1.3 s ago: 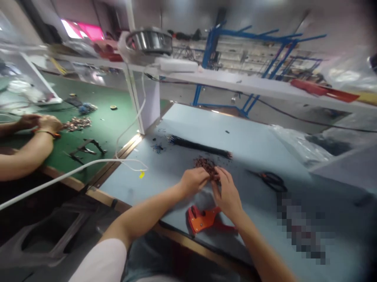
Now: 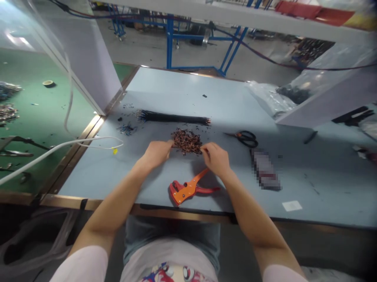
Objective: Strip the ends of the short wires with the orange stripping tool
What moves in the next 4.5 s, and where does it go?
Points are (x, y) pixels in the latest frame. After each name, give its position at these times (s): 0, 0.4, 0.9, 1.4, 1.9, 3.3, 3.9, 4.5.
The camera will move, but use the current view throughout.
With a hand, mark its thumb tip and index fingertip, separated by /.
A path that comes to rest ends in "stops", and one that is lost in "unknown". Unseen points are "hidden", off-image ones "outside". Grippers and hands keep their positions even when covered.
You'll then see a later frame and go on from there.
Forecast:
orange wire stripping tool: (189, 189) (189, 189) (189, 189) (189, 189) (196, 152) (203, 162) (204, 162) (207, 160)
short black wire: (173, 146) (189, 154) (188, 153) (163, 137) (155, 132) (177, 151) (176, 151) (177, 154)
left hand: (168, 148)/(171, 147) (186, 156)/(188, 156) (183, 157)/(184, 158) (168, 133)/(171, 132) (162, 130)/(164, 128) (184, 149)/(186, 148) stops
right hand: (203, 149)/(200, 150) (196, 155)/(194, 156) (195, 155)/(194, 157) (195, 188)/(193, 169) (199, 163)/(195, 164) (206, 171)/(194, 167) (204, 171)/(196, 170) (209, 165)/(203, 171)

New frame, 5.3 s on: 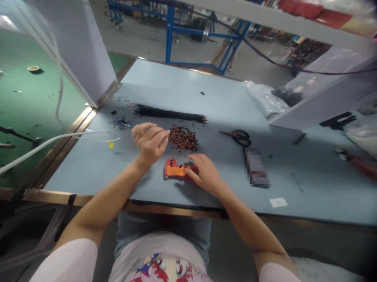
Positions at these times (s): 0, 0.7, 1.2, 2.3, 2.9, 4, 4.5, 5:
orange wire stripping tool: (181, 171) (184, 172) (184, 172) (184, 172) (184, 172) (199, 143) (196, 147) (194, 151)
short black wire: (164, 133) (159, 128) (156, 125) hidden hidden (162, 132) (172, 145) (175, 148)
left hand: (167, 135)/(170, 134) (176, 143)/(180, 141) (157, 129)/(161, 129) (185, 150)/(189, 142) (167, 133)/(169, 133) (166, 133)/(167, 133) (179, 144)/(181, 144) (183, 147)/(185, 148)
right hand: (186, 169)/(186, 158) (197, 146)/(197, 150) (218, 135)/(218, 142) (187, 154)/(181, 154) (204, 146)/(206, 152) (203, 148)/(194, 146) (197, 148)/(189, 146) (196, 153)/(186, 152)

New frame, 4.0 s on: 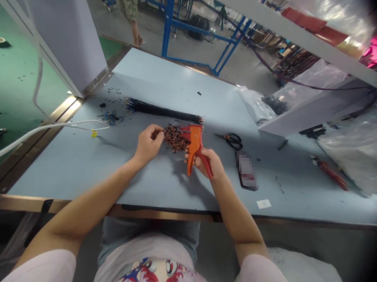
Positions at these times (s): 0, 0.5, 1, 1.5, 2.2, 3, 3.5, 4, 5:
orange wire stripping tool: (195, 145) (192, 149) (190, 153) (191, 155) (192, 156) (193, 156) (193, 154) (190, 150) (193, 145)
short black wire: (157, 132) (168, 146) (171, 150) (172, 153) (174, 153) (174, 154) (173, 154) (168, 148) (162, 139)
left hand: (162, 133)/(164, 134) (176, 146)/(178, 146) (179, 150)/(182, 150) (181, 153)/(185, 152) (181, 154)/(186, 154) (180, 155)/(186, 154) (181, 154)/(185, 153) (175, 149)/(176, 147) (165, 137)/(167, 135)
right hand: (199, 152)/(190, 149) (194, 151)/(185, 148) (193, 157)/(182, 155) (195, 159)/(183, 159) (194, 160)/(186, 161) (192, 161)/(186, 163) (190, 157)/(187, 162) (192, 147)/(186, 154) (193, 158)/(189, 144)

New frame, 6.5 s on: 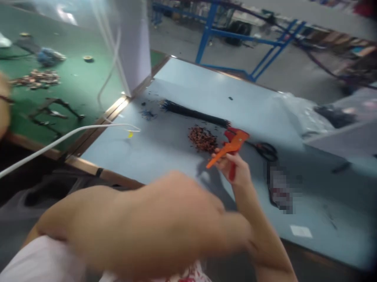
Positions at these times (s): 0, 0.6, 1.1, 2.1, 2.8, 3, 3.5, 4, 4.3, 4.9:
orange wire stripping tool: (231, 147) (215, 152) (212, 153) (212, 154) (213, 155) (213, 155) (213, 155) (214, 153) (219, 150) (216, 152)
left hand: (201, 201)/(206, 203) (194, 140)/(197, 140) (195, 140)/(196, 140) (195, 140)/(195, 141) (194, 142)/(196, 143) (196, 142)/(197, 142) (196, 142)/(197, 143) (196, 142)/(196, 144) (192, 136)/(193, 137) (194, 140)/(195, 140)
right hand: (226, 155)/(226, 147) (211, 160)/(207, 151) (209, 160)/(204, 155) (206, 164)/(203, 158) (206, 164)/(204, 160) (206, 165)/(204, 161) (205, 165)/(205, 163) (205, 162)/(209, 164) (218, 155)/(214, 155) (211, 162)/(208, 159)

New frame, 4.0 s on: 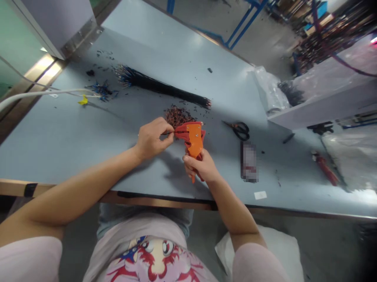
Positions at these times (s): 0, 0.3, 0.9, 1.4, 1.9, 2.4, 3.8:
orange wire stripping tool: (194, 144) (200, 139) (196, 143) (197, 145) (195, 147) (198, 146) (206, 147)
short black wire: (164, 134) (158, 125) (162, 129) (164, 131) (165, 133) (162, 128) (167, 142)
left hand: (172, 132)/(172, 135) (167, 125)/(167, 126) (170, 129)/(170, 130) (172, 131)/(172, 131) (173, 132)/(174, 131) (170, 128)/(170, 128) (175, 141)/(179, 141)
right hand: (185, 157)/(189, 157) (199, 147)/(194, 145) (191, 157)/(187, 151) (191, 163)/(187, 153) (189, 165)/(185, 156) (199, 160)/(188, 153) (188, 163)/(189, 154)

